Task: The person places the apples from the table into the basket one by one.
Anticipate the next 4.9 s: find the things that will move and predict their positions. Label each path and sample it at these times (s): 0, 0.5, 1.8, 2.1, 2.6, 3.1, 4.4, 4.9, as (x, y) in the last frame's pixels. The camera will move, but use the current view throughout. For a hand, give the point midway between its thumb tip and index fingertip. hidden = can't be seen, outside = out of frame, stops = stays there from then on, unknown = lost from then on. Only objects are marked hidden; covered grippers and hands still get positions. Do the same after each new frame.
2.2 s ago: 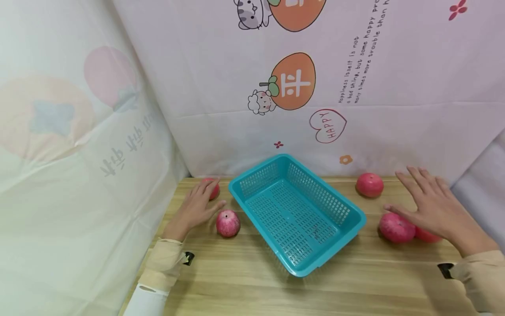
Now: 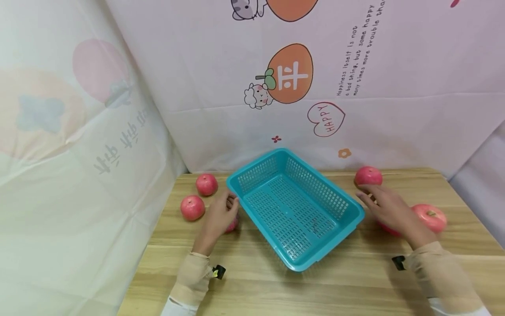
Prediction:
left hand: (243, 199) (245, 201) (257, 212) (259, 212) (261, 212) (263, 210) (260, 202) (261, 197)
right hand: (362, 190) (354, 190) (347, 198) (348, 199) (350, 202) (353, 205) (356, 215) (358, 220)

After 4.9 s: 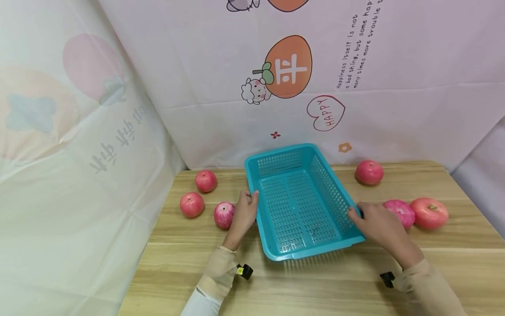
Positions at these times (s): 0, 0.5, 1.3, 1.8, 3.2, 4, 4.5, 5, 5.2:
right hand: (359, 216) (359, 221) (357, 226) (357, 226) (356, 226) (356, 215) (361, 198) (370, 199) (375, 200)

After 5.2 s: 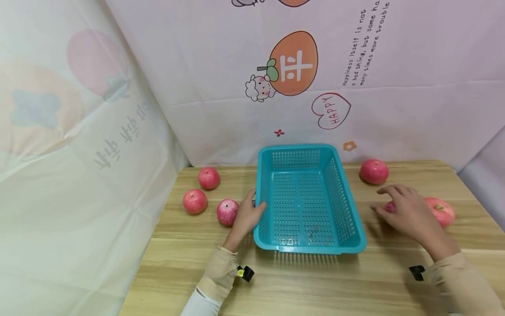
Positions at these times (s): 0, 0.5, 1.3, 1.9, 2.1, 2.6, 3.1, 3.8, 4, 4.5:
streaked magenta apple: (400, 212) (400, 212) (397, 214) (394, 214) (394, 213) (394, 214) (394, 214) (393, 209) (392, 207) (389, 201)
right hand: (380, 200) (384, 202) (384, 209) (381, 213) (382, 213) (384, 213) (384, 213) (383, 208) (382, 205) (380, 199)

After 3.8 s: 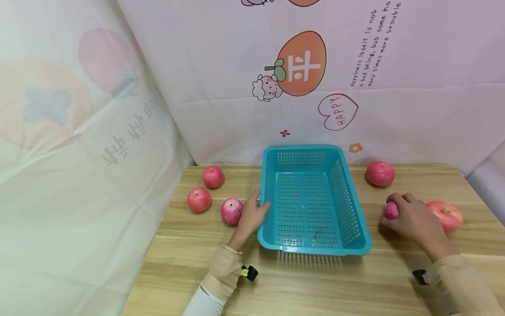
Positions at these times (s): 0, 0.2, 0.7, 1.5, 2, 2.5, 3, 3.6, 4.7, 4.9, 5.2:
streaked magenta apple: (400, 212) (399, 210) (396, 203) (391, 195) (389, 191) (386, 189) (381, 183) (377, 180) (372, 174) (371, 172) (368, 171)
right hand: (389, 211) (388, 208) (386, 201) (379, 193) (377, 190) (375, 186) (372, 183) (369, 179) (362, 172) (361, 171) (358, 169)

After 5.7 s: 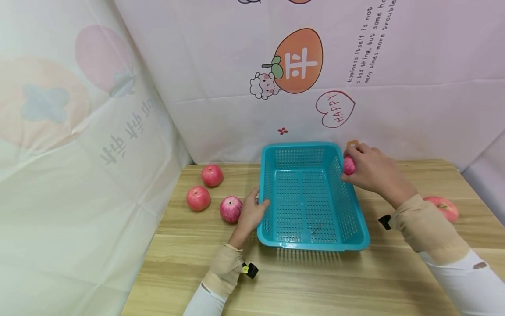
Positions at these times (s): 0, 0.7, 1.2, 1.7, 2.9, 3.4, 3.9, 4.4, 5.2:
streaked magenta apple: (359, 167) (348, 166) (337, 165) (329, 166) (317, 166) (312, 166) (310, 165) (306, 165) (302, 163)
right hand: (348, 167) (340, 167) (329, 168) (321, 168) (308, 168) (303, 168) (300, 168) (298, 167) (293, 165)

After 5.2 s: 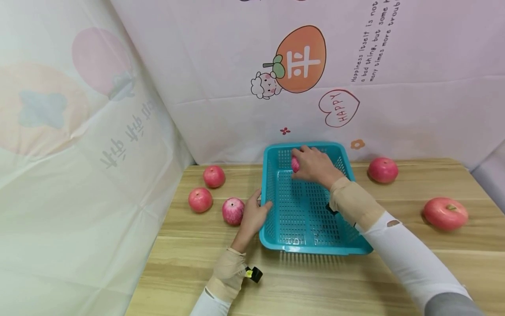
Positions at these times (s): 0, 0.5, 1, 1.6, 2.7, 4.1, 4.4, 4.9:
streaked magenta apple: (305, 164) (297, 164) (294, 165) (291, 166) (291, 167) (287, 170) stops
right hand: (296, 166) (288, 165) (286, 166) (283, 167) (282, 165) (280, 170) stops

